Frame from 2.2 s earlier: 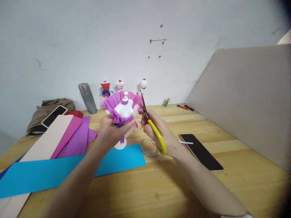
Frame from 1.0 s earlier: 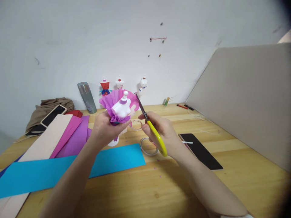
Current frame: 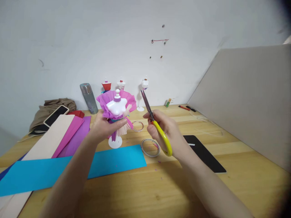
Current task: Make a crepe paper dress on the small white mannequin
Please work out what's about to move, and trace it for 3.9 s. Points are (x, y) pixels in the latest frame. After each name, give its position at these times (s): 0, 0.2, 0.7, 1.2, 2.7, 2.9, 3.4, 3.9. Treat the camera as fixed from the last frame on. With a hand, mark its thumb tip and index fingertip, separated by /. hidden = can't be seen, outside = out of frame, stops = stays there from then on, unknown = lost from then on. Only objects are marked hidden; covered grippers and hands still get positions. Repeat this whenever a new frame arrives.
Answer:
white mannequin in purple and pink crepe dress: (118, 119) (119, 119) (121, 120) (121, 120) (111, 115) (115, 116) (120, 119) (121, 120)
scissors with red and yellow handles: (155, 123) (151, 124) (149, 124) (149, 124) (152, 122) (150, 121) (150, 123) (149, 123)
right hand: (144, 123)/(144, 121) (140, 125)/(145, 123) (138, 124)/(145, 122) (138, 123)/(148, 125) (141, 122)/(142, 120) (138, 121)/(142, 120) (139, 123)/(143, 123) (137, 122)/(144, 125)

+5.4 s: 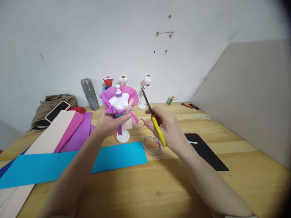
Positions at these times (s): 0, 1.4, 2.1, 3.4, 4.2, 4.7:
scissors with red and yellow handles: (154, 118) (152, 121) (156, 118) (152, 121) (145, 143) (155, 160)
left hand: (132, 115)/(127, 110) (134, 116)/(125, 121) (129, 115)/(126, 109) (122, 113)/(120, 100) (129, 137)/(114, 145) (124, 160)/(116, 163)
right hand: (142, 119)/(145, 117) (143, 120)/(143, 120) (143, 117)/(147, 118) (139, 120)/(141, 118) (143, 138)/(136, 134) (152, 159)/(147, 155)

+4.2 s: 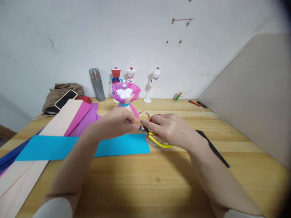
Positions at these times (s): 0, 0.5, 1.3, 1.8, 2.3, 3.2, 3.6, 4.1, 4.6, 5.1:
scissors with red and yellow handles: (151, 133) (158, 149) (133, 165) stops
thin white tape roll: (155, 139) (155, 139) (155, 139) (156, 136) (158, 136) (148, 130) (151, 131) stops
bunch of pink and white paper scraps: (197, 135) (197, 135) (197, 135) (189, 136) (182, 134) (168, 137) (170, 135) (165, 135) (161, 135) (185, 147)
left hand: (137, 125)/(123, 131) (129, 146)/(122, 148) (150, 137)/(149, 141) (157, 147)/(152, 148) (158, 146)/(155, 150) (153, 140)/(149, 143) (162, 146)/(160, 147) (162, 144)/(170, 144) (155, 134)/(160, 134) (157, 155)/(160, 153)
right hand: (149, 128)/(143, 124) (155, 148)/(150, 144) (144, 162)/(143, 164) (163, 134)/(158, 131) (162, 140)/(160, 139) (174, 137)/(170, 132) (189, 140)/(181, 140) (166, 139)/(166, 133) (164, 136)/(167, 140) (176, 142)/(184, 148)

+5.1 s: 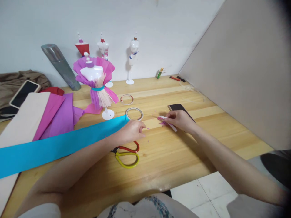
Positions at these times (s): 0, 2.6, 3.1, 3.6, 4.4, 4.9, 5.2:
bunch of pink and white paper scraps: (166, 122) outside outside (161, 133) stops
right hand: (158, 119)/(165, 123) (226, 191)/(231, 195) (195, 137)/(200, 139) (161, 121)/(165, 125) (158, 116)/(160, 117) (116, 102)/(116, 99) (101, 99)/(99, 89)

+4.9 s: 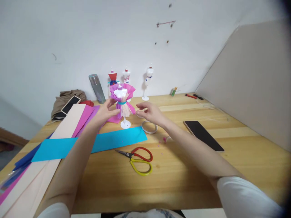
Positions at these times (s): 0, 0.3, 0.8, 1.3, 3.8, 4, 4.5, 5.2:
white mannequin in purple and pink crepe dress: (122, 102) (122, 104) (125, 104) (125, 104) (127, 94) stops
small pink crepe paper piece: (114, 119) (114, 119) (114, 119) (114, 119) (109, 116) (114, 126) (121, 134) (131, 131)
left hand: (121, 110)/(118, 99) (126, 113)/(122, 103) (121, 112)/(122, 105) (116, 110)/(117, 107) (107, 114)/(102, 116) (114, 125)/(107, 125) (122, 133)/(115, 134) (131, 130)/(122, 131)
right hand: (135, 113)/(134, 111) (124, 110)/(123, 103) (123, 107)/(124, 105) (123, 108)/(124, 105) (126, 114)/(128, 115) (131, 119)/(130, 120) (167, 125)/(164, 127) (144, 127)/(139, 122)

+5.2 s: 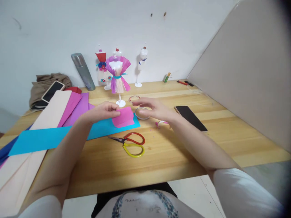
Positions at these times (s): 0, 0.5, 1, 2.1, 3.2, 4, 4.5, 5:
long turquoise crepe paper strip: (66, 134) (66, 134) (66, 134) (66, 134) (29, 142) (59, 128) stops
small pink crepe paper piece: (123, 117) (125, 121) (124, 127) (114, 126) (133, 121) (136, 108) (135, 109) (132, 110)
left hand: (123, 115)/(113, 117) (122, 119)/(117, 122) (121, 133)/(117, 128) (110, 117)/(105, 120) (81, 118)/(77, 118) (135, 107)/(133, 102) (132, 102)/(131, 107) (133, 108)/(132, 102)
right hand: (137, 111)/(131, 106) (125, 112)/(123, 111) (119, 115)/(115, 115) (112, 107)/(118, 113) (128, 116)/(132, 117) (135, 97)/(137, 101) (134, 102)/(132, 100) (131, 99)/(131, 102)

